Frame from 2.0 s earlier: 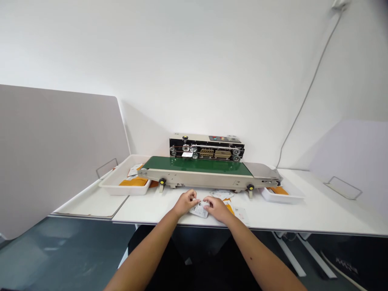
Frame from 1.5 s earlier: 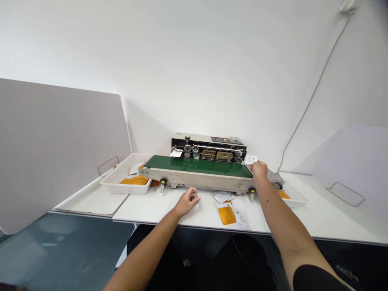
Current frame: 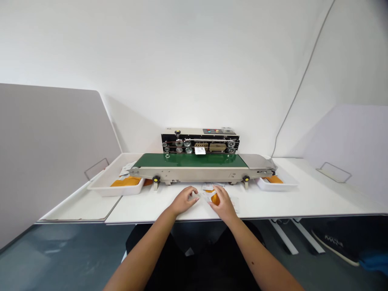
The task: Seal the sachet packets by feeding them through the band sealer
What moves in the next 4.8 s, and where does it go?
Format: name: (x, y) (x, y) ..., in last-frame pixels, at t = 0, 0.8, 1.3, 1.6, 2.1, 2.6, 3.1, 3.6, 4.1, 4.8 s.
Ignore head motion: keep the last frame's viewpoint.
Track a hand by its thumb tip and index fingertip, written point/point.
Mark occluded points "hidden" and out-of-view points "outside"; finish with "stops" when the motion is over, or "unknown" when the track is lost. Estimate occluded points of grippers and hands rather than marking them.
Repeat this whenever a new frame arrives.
orange sachet: (215, 199) (196, 188) (200, 205) (198, 205) (194, 203) (198, 204) (200, 202) (204, 200) (201, 194) (203, 194)
left hand: (197, 199)/(197, 195) (192, 193)/(192, 187) (197, 197)/(195, 195) (196, 196)/(194, 194) (194, 193)/(193, 192) (196, 196)/(194, 194) (198, 199)/(197, 193) (197, 200)/(199, 195) (196, 195)/(195, 188) (196, 197)/(198, 195)
right hand: (211, 201)/(212, 186) (200, 187)/(199, 182) (200, 195)/(200, 195) (202, 196)/(202, 198) (203, 195)/(202, 195) (204, 196)/(203, 195) (204, 196)/(203, 194) (206, 193)/(203, 192) (200, 197)/(200, 191) (206, 195)/(205, 188)

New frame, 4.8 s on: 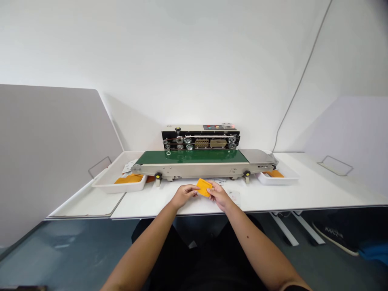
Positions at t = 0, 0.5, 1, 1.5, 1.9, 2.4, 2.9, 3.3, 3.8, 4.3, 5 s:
orange sachet: (204, 188) (203, 187) (206, 160) (228, 146) (219, 147) (198, 146) stops
white printed sachet: hidden hidden (211, 195) (211, 195) (211, 195) (211, 195) (211, 192) (199, 195) (200, 192) (200, 188) (237, 141)
left hand: (198, 192)/(199, 190) (197, 190)/(200, 187) (196, 191)/(197, 183) (195, 192)/(196, 185) (196, 192)/(197, 187) (198, 193)/(199, 188) (201, 196)/(202, 184) (200, 193)/(201, 186) (196, 186)/(193, 184) (195, 186)/(194, 184) (195, 187)/(193, 188)
right hand: (207, 189)/(206, 183) (209, 188)/(207, 182) (228, 161)/(229, 157) (236, 146)/(238, 145) (227, 146)/(230, 147) (222, 171)/(222, 169) (212, 196)/(214, 180) (196, 201)/(197, 183) (206, 188)/(205, 185) (207, 187)/(207, 183) (239, 146)/(240, 145)

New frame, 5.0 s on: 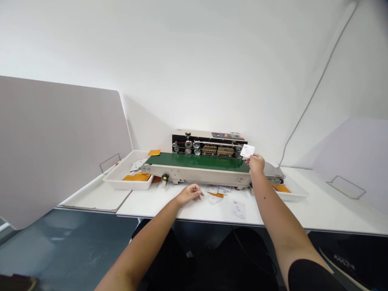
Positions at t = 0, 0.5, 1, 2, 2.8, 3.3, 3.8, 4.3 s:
white printed sachet: (247, 150) (239, 156) (229, 155) (229, 155) (229, 155) (229, 155) (229, 155) hidden
white printed sachet: (213, 199) (213, 199) (213, 199) (206, 199) (210, 196) (212, 201) (241, 157) (215, 155)
left hand: (202, 192)/(199, 192) (203, 192)/(199, 194) (203, 192)/(199, 194) (206, 201)/(205, 193) (204, 193)/(201, 189) (202, 197)/(202, 191) (201, 195)/(201, 190) (201, 193)/(201, 190)
right hand: (248, 155)/(249, 155) (238, 155)/(242, 155) (241, 156)/(243, 156) (210, 205)/(204, 202) (210, 196)/(209, 191) (221, 199)/(219, 198) (244, 157)/(247, 157) (235, 165)/(235, 161)

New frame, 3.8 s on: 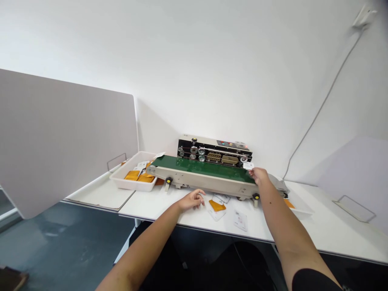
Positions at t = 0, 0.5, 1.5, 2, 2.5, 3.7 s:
white printed sachet: (248, 166) (228, 161) (228, 161) (228, 161) (228, 161) hidden
white printed sachet: (208, 202) (208, 202) (219, 199) (216, 207) (207, 203) (210, 197)
right hand: (248, 167)/(251, 167) (240, 173)/(239, 170) (221, 203)/(216, 201) (222, 199)/(217, 198) (214, 198)/(212, 196) (215, 198)/(215, 194)

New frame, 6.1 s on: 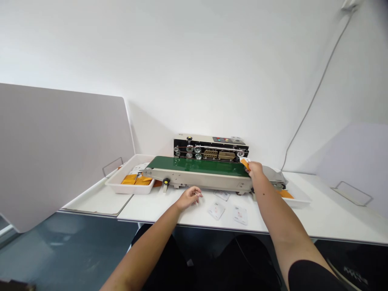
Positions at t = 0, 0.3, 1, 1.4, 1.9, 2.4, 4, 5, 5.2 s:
white printed sachet: (244, 160) (218, 158) (218, 158) (218, 158) (218, 158) (218, 158) hidden hidden hidden
orange sachet: (246, 164) (235, 172) (202, 199) (202, 200) (204, 204) (202, 197) hidden (221, 158) (221, 158)
white printed sachet: (216, 210) (216, 210) (216, 210) (216, 210) (216, 210) (216, 210) (216, 210) (212, 223) (213, 198)

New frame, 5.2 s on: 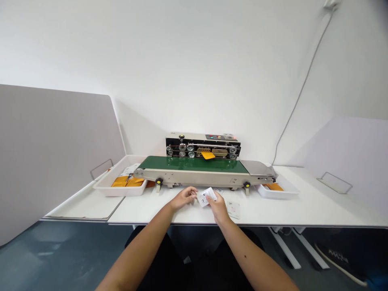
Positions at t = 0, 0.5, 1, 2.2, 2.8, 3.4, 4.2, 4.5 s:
white printed sachet: (206, 196) (200, 195) (198, 206) hidden (170, 155) stops
white printed sachet: (216, 193) (216, 193) (216, 193) (216, 193) (213, 193) (202, 193) (197, 201) (199, 193)
right hand: (206, 197)/(206, 194) (205, 195)/(205, 189) (210, 203)/(209, 202) unknown

